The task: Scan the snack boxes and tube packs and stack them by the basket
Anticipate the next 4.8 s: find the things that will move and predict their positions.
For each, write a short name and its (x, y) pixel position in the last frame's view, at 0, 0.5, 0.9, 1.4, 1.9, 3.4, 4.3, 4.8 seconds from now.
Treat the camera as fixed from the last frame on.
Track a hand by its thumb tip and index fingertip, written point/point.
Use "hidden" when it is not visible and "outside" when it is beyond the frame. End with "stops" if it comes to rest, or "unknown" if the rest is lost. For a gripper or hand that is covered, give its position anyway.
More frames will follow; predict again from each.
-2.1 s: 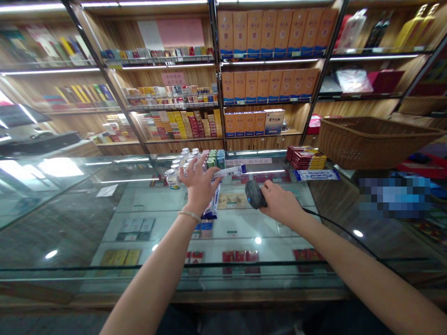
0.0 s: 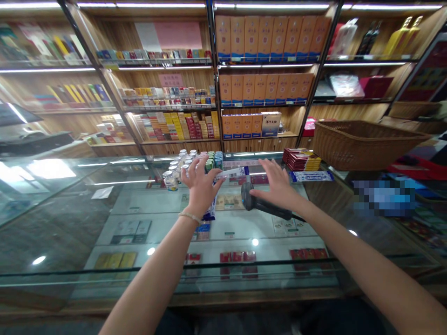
blue and white tube pack: (233, 173) (246, 178) (249, 177) (252, 177) (257, 169) (253, 171) (303, 161) (324, 167)
left hand: (222, 179)/(221, 175) (233, 183)/(232, 177) (236, 183)/(235, 177) (238, 182)/(239, 176) (243, 171)/(241, 171) (236, 179)/(236, 173) (284, 168)/(284, 163) (305, 172)/(305, 167)
right hand: (250, 191)/(258, 162) (253, 185)/(253, 172) (256, 182)/(256, 175) (256, 182)/(258, 175) (264, 169)/(267, 174) (266, 175)/(267, 168) (319, 163)/(318, 156) (340, 169)/(339, 163)

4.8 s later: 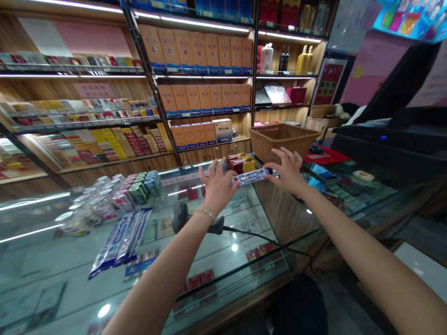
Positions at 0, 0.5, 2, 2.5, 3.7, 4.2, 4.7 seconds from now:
left hand: (237, 184)/(236, 179) (240, 183)/(240, 180) (242, 185)/(242, 182) (241, 185)/(242, 181) (243, 185)/(243, 179) (241, 187)/(242, 173) (238, 187)/(236, 169)
right hand: (266, 175)/(265, 169) (266, 176)/(263, 173) (265, 180)/(263, 176) (265, 178)/(262, 176) (262, 180)/(259, 172) (258, 183)/(255, 168) (255, 181)/(254, 166)

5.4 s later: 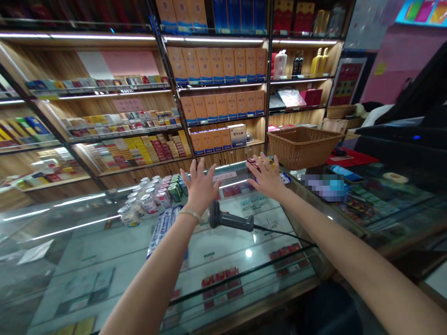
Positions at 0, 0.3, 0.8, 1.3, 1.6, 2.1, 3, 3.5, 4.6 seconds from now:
blue and white tube pack: hidden hidden (180, 229) (180, 229) (180, 229) (180, 229) (180, 229) (180, 230) (189, 203)
left hand: (219, 180)/(215, 166) (196, 189)/(191, 176) (178, 203)/(174, 193) (173, 208)/(172, 199) (167, 224)/(168, 218) (176, 237)/(173, 230) (176, 251)/(174, 241) (175, 250)/(175, 240) (175, 212)/(177, 214)
right hand: (248, 180)/(247, 164) (236, 182)/(236, 166) (230, 190)/(230, 175) (213, 193)/(213, 181) (199, 198)/(199, 189) (189, 209)/(185, 205) (182, 207)/(182, 208) (182, 204)/(182, 207) (213, 190)/(214, 191)

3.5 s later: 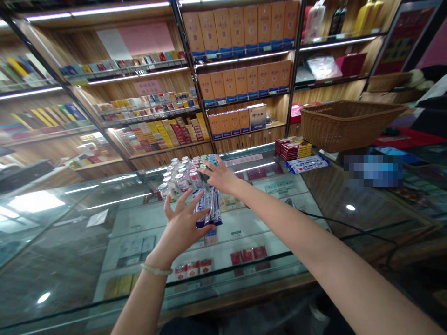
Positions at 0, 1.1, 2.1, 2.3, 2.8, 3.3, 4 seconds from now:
blue and white tube pack: (216, 205) (226, 179) (248, 168) (249, 169) (253, 172) (252, 173) (239, 173)
left hand: (210, 223)/(209, 215) (208, 188)/(210, 190) (227, 171)/(228, 175) (228, 172)/(229, 176) (243, 183)/(240, 171) (240, 181)/(239, 174) (229, 181)/(228, 175)
right hand: (212, 182)/(211, 185) (244, 168)/(244, 169) (260, 172)/(262, 164) (262, 171)/(263, 165) (261, 174)/(261, 167) (260, 174)/(258, 167) (254, 209)/(259, 180)

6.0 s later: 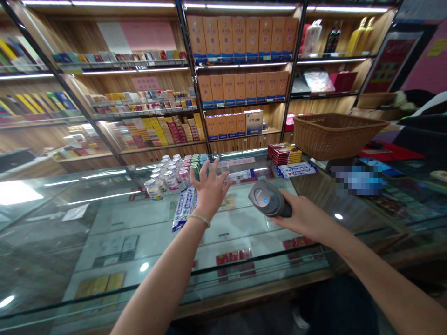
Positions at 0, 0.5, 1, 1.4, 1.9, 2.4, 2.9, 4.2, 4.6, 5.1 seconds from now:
black handheld barcode scanner: (269, 199) (267, 196) (268, 183) (252, 181) (244, 187) (245, 186) (246, 187) (259, 188) stops
blue and white tube pack: (240, 176) (240, 176) (238, 173) (224, 167) (228, 169) (230, 171) (234, 171) (254, 166) (267, 163) (255, 158)
left hand: (229, 183)/(229, 176) (228, 183)/(230, 177) (226, 181)/(227, 175) (216, 176)/(214, 171) (218, 177)/(216, 171) (221, 179)/(219, 173) (222, 179)/(221, 173) (243, 173)/(245, 161) (254, 170)/(260, 162) (255, 163)/(253, 155)
right hand: (271, 219)/(270, 206) (272, 214)/(270, 207) (271, 199)/(273, 189) (257, 188)/(256, 178) (250, 196)/(249, 185) (249, 197)/(249, 186) (240, 199)/(245, 169) (265, 170)/(264, 163) (271, 167)/(269, 157) (279, 156)/(276, 139)

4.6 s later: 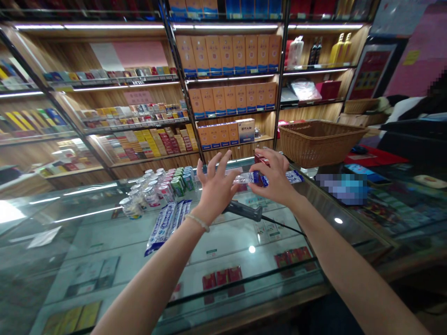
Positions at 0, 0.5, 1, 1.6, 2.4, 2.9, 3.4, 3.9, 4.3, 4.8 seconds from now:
blue and white tube pack: (248, 178) (237, 172) (244, 179) (246, 172) (240, 172) (263, 159) (287, 168) (286, 173) stops
left hand: (236, 185)/(240, 176) (236, 177)/(234, 169) (243, 183)/(243, 180) (239, 179)/(236, 178) (225, 178)/(224, 171) (245, 168)/(243, 163) (274, 177)/(274, 171) (275, 186)/(276, 181) (275, 186)/(277, 183) (274, 183)/(274, 180)
right hand: (251, 182)/(249, 172) (258, 170)/(254, 153) (254, 170)/(250, 153) (255, 165)/(257, 168) (254, 162)/(256, 164) (276, 161)/(276, 153) (301, 169)/(300, 163) (300, 179)/(298, 176) (298, 179)/(297, 177) (299, 178)/(293, 176)

